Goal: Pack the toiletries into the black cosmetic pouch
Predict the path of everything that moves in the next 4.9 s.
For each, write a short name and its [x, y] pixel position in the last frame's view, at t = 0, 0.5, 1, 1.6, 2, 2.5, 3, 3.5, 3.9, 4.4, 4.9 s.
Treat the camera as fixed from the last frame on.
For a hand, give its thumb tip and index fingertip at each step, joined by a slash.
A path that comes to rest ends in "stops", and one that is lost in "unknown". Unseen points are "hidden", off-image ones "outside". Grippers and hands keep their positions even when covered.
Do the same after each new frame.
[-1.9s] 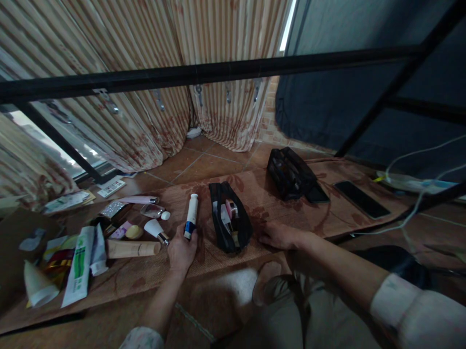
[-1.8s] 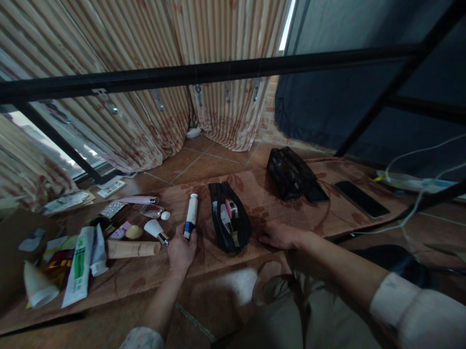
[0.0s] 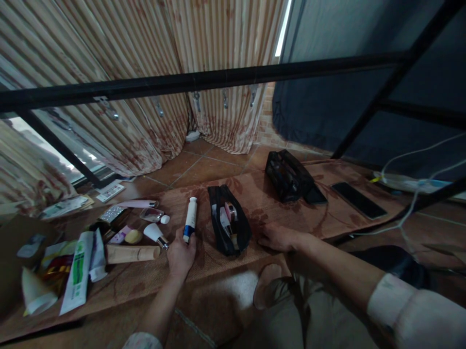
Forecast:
left hand: [191, 234]/[186, 230] [193, 235]/[186, 230] [192, 235]/[186, 230] [192, 235]/[186, 231] [192, 235]/[186, 230] [193, 235]/[185, 229] [193, 235]/[186, 230] [192, 235]/[187, 228] [193, 235]/[187, 228] [191, 232]/[187, 231] [190, 232]/[191, 245]
right hand: [260, 242]/[263, 242] [258, 236]/[261, 237] [261, 238]/[257, 236] [262, 238]/[257, 233] [262, 240]/[256, 233] [262, 239]/[257, 234] [262, 239]/[256, 232] [262, 240]/[257, 233] [262, 239]/[258, 233] [260, 239]/[258, 236] [259, 242]/[261, 243]

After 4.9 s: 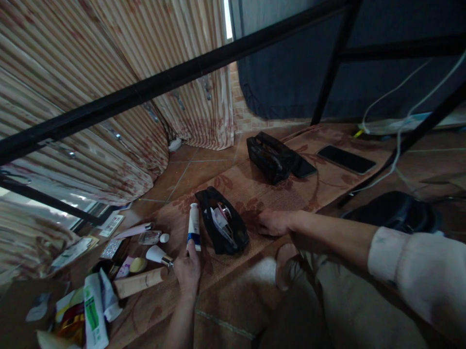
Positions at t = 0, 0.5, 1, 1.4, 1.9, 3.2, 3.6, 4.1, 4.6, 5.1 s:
left hand: [191, 244]/[196, 256] [190, 245]/[194, 248] [198, 248]/[189, 237] stops

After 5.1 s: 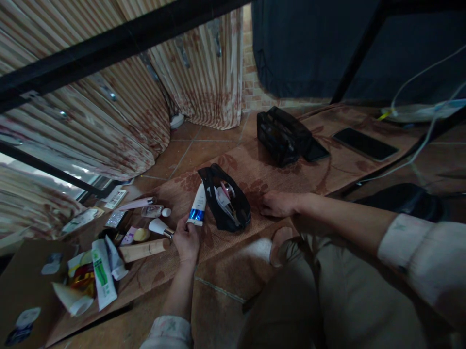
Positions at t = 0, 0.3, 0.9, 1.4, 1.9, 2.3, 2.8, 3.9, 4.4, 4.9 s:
left hand: [189, 225]/[191, 215] [187, 225]/[190, 216] [197, 222]/[191, 216] [194, 224]/[191, 217] [193, 224]/[191, 216] [193, 225]/[191, 216] [195, 223]/[192, 216] [195, 222]/[192, 216] [200, 220]/[189, 214] [202, 221]/[195, 214]

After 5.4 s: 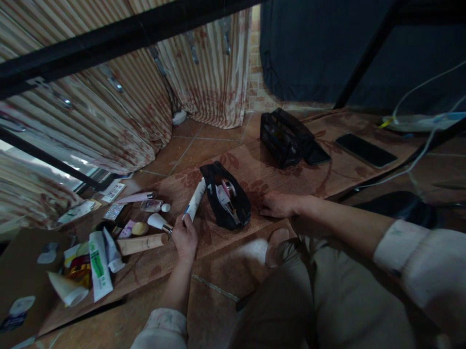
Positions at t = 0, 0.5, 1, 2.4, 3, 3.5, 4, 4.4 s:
left hand: [187, 216]/[191, 217] [193, 218]/[185, 212] [194, 218]/[183, 208] stops

